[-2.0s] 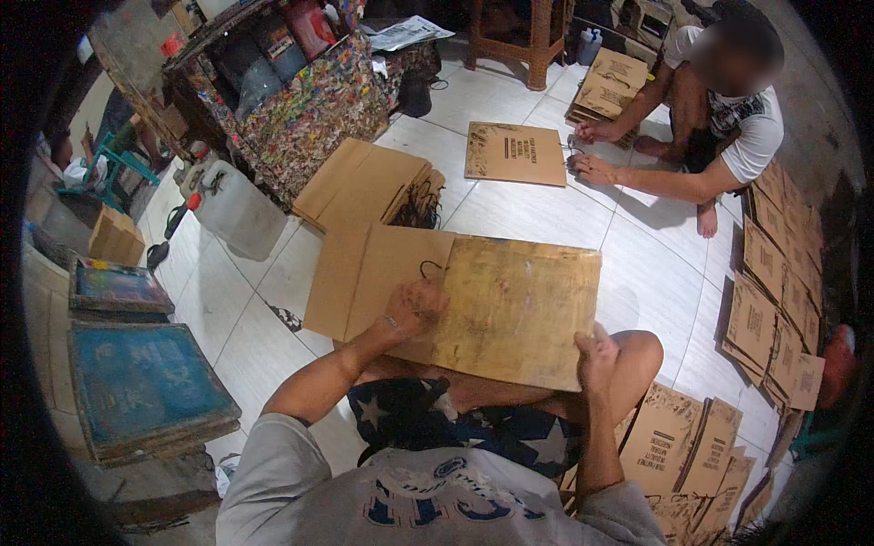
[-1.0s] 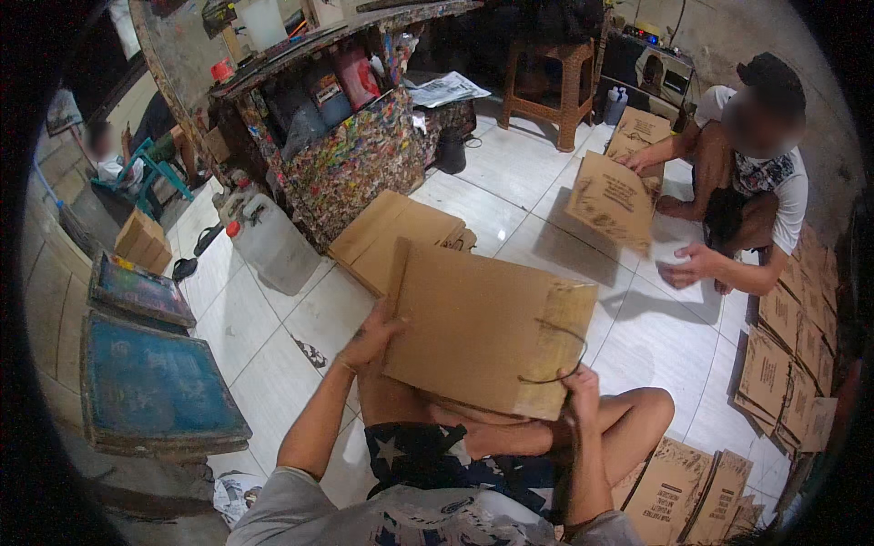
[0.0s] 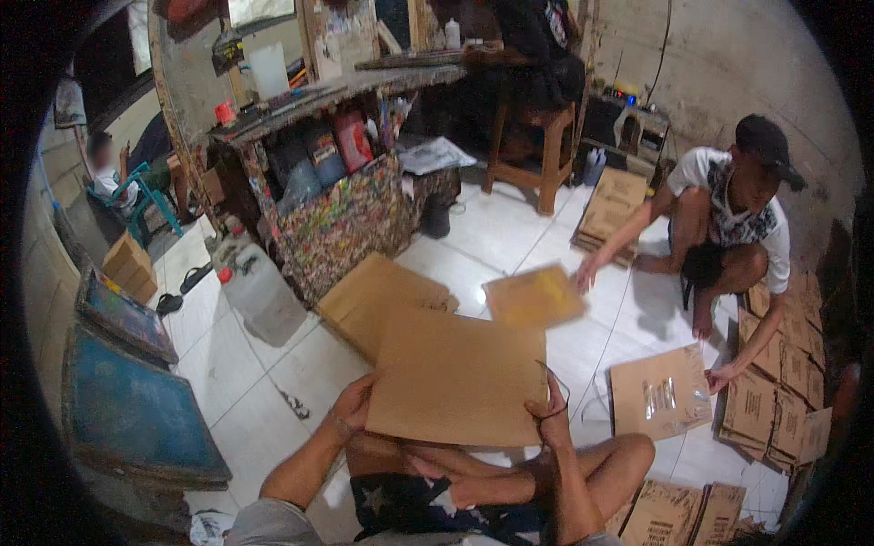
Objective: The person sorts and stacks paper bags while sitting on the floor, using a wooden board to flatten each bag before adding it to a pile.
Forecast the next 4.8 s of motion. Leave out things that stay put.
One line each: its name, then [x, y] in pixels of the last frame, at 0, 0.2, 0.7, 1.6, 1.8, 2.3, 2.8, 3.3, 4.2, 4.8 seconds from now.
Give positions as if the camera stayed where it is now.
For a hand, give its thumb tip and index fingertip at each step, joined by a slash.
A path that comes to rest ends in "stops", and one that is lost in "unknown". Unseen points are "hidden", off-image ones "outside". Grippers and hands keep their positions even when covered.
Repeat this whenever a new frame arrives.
yellow-stained wooden board: [534, 298] [534, 298] [534, 298] [534, 298] [534, 298] [534, 298] [525, 316] [493, 401] [479, 401] [512, 394]
brown paper bag with handles: [459, 378] [462, 359] [459, 336] [420, 220] [380, 83] [374, 74] stops
brown paper bag with handles: [376, 298] [376, 298] [376, 298] [376, 298] [376, 298] [376, 298] [376, 298] [385, 307] [386, 317] [378, 317]
left hand: [387, 379]/[402, 373] [402, 383]/[397, 372] [387, 345]/[392, 334] [350, 386]/[348, 377] [381, 409]/[370, 396] [382, 410]/[372, 395] [381, 410]/[370, 400] [395, 336]/[386, 323] [406, 356]/[393, 325] [389, 349]/[382, 349]
right hand: [523, 405]/[541, 369] [518, 398]/[537, 370] [514, 387]/[525, 368] [486, 282]/[484, 263] [426, 109]/[421, 103] [474, 300]/[484, 293] [481, 379]/[501, 356] [533, 410]/[547, 404] [520, 424]/[543, 405] [556, 400]/[559, 396]

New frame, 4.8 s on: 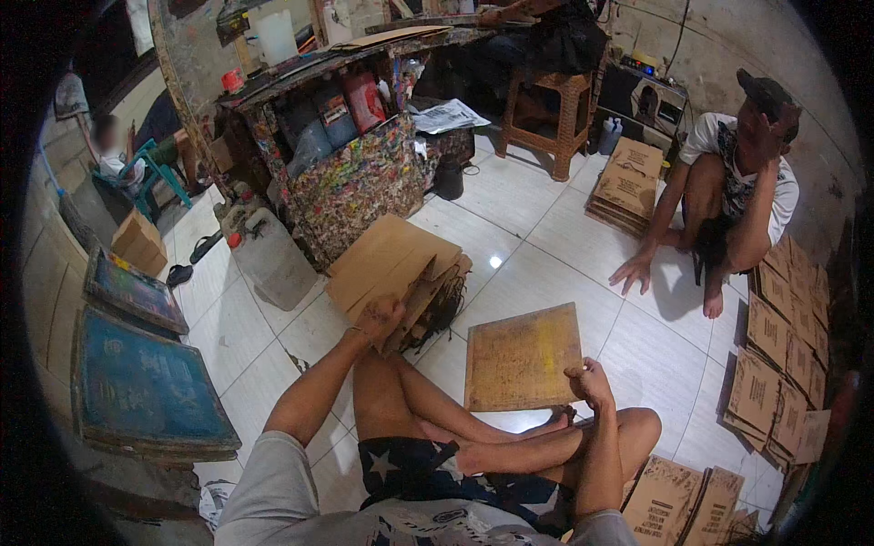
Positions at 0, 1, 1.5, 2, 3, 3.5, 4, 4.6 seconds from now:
yellow-stained wooden board: [524, 359] [499, 333] [517, 349] [527, 355] [557, 335] hidden hidden hidden
brown paper bag with handles: [392, 277] [388, 306] [409, 325] [455, 342] [463, 353] [463, 360] [440, 342] [438, 438]
left hand: [403, 309]/[395, 309] [420, 337]/[424, 330] [443, 352]/[442, 348] [503, 450]/[507, 435] [394, 353]/[403, 345] [397, 346]/[407, 340] [387, 352]/[388, 340] [397, 420]/[400, 409]
right hand: [567, 368]/[571, 364] [570, 350]/[574, 326] [535, 383]/[543, 366] [486, 401]/[493, 383] [551, 377]/[560, 352] [534, 372]/[539, 355] [495, 435]/[499, 421] [505, 411]/[503, 417]

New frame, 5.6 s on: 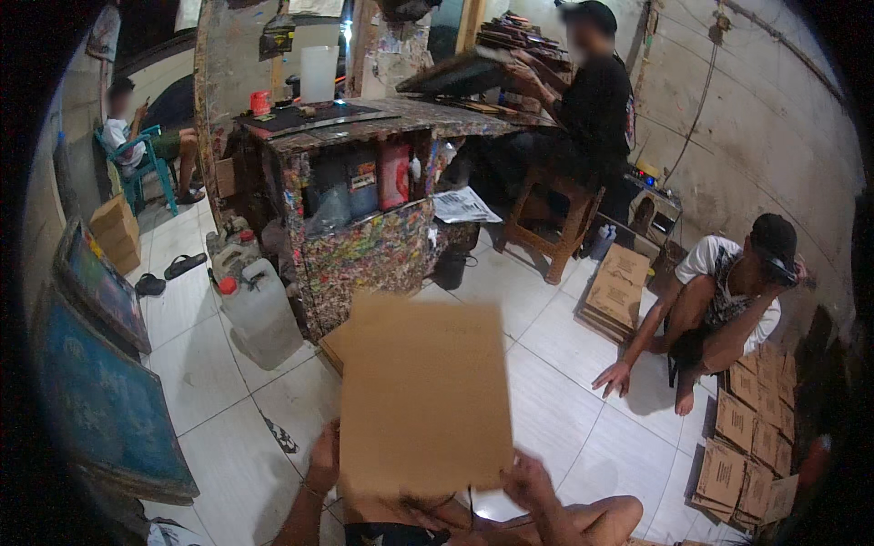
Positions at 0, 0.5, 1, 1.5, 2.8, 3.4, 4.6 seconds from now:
brown paper bag with handles: [425, 396] [433, 106] [433, 106] hidden hidden hidden hidden
brown paper bag with handles: [394, 352] [394, 352] [394, 352] [399, 356] [487, 424] [526, 440] [425, 400]
left hand: [350, 440]/[353, 425] [395, 478]/[369, 448] [385, 462]/[363, 440] [410, 392]/[397, 373] [510, 472]/[509, 459] [556, 522]/[557, 513] [535, 506]/[532, 498]
right hand: [502, 461]/[496, 443] [452, 118]/[436, 128] [521, 493]/[522, 491] [497, 493]/[497, 486] [478, 492]/[476, 489] [481, 498]/[477, 493] [480, 499]/[481, 495]

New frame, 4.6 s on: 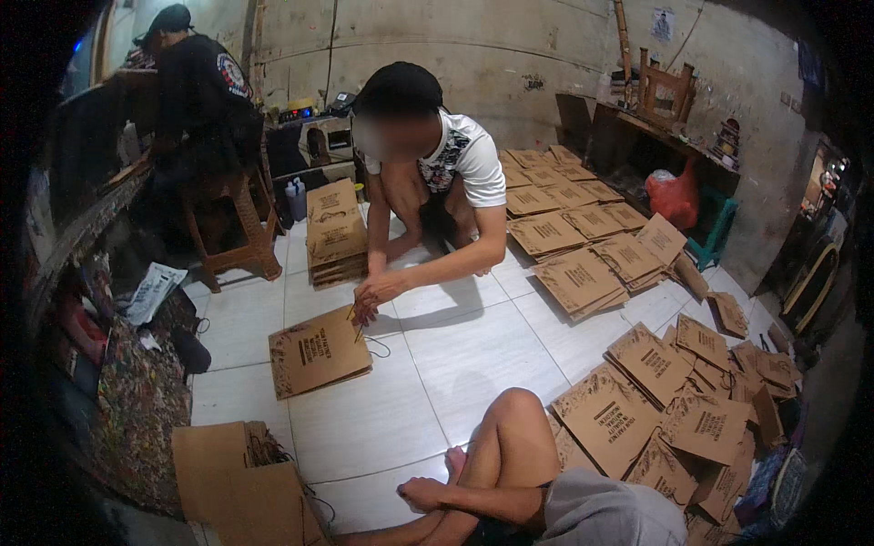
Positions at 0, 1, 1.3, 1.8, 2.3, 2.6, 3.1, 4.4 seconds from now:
worn wooden board: hidden hidden hidden hidden [352, 300] [352, 300] [349, 402] [364, 452]
brown paper bag with handles: [253, 505] [256, 504] [254, 501] [254, 500] [254, 500] [260, 521] [268, 527] [258, 533]
left hand: [439, 477]/[430, 473] [415, 473]/[408, 470] [412, 466]/[405, 465] [398, 464]/[393, 463] [384, 472]/[381, 472] [325, 519]/[324, 519] outside [293, 537]/[289, 539]
right hand: [408, 500]/[406, 496] [403, 506]/[403, 501] [405, 502]/[407, 498] [403, 487]/[407, 485] [400, 489]/[405, 488] [397, 504]/[401, 503] [372, 473]/[364, 446] [403, 410]/[399, 405]

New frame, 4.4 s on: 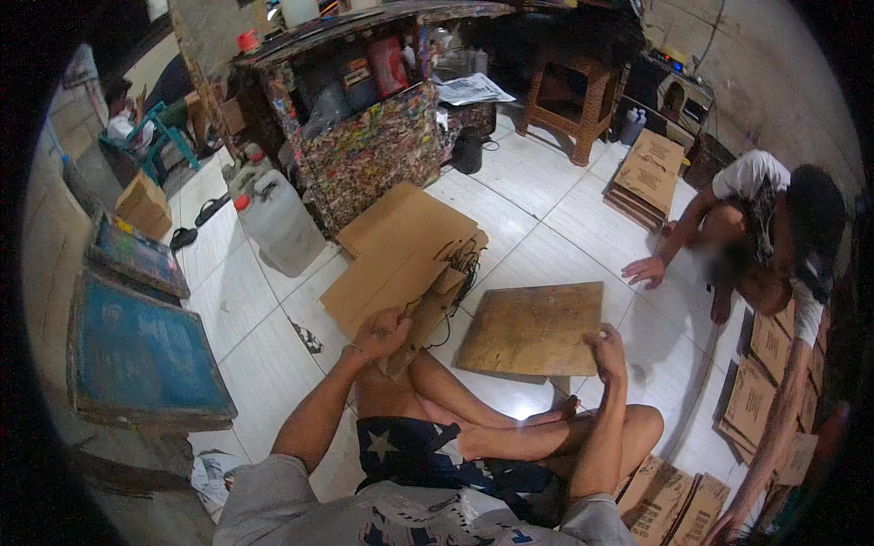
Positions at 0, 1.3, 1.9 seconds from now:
worn wooden board: [535, 329] [524, 336] [496, 358]
brown paper bag with handles: [389, 293] [385, 301] [399, 326]
left hand: [409, 321]/[401, 320] [433, 331]/[432, 331] [450, 365]/[452, 355]
right hand: [587, 336]/[587, 330] [602, 345]/[601, 323] [516, 392]/[519, 374]

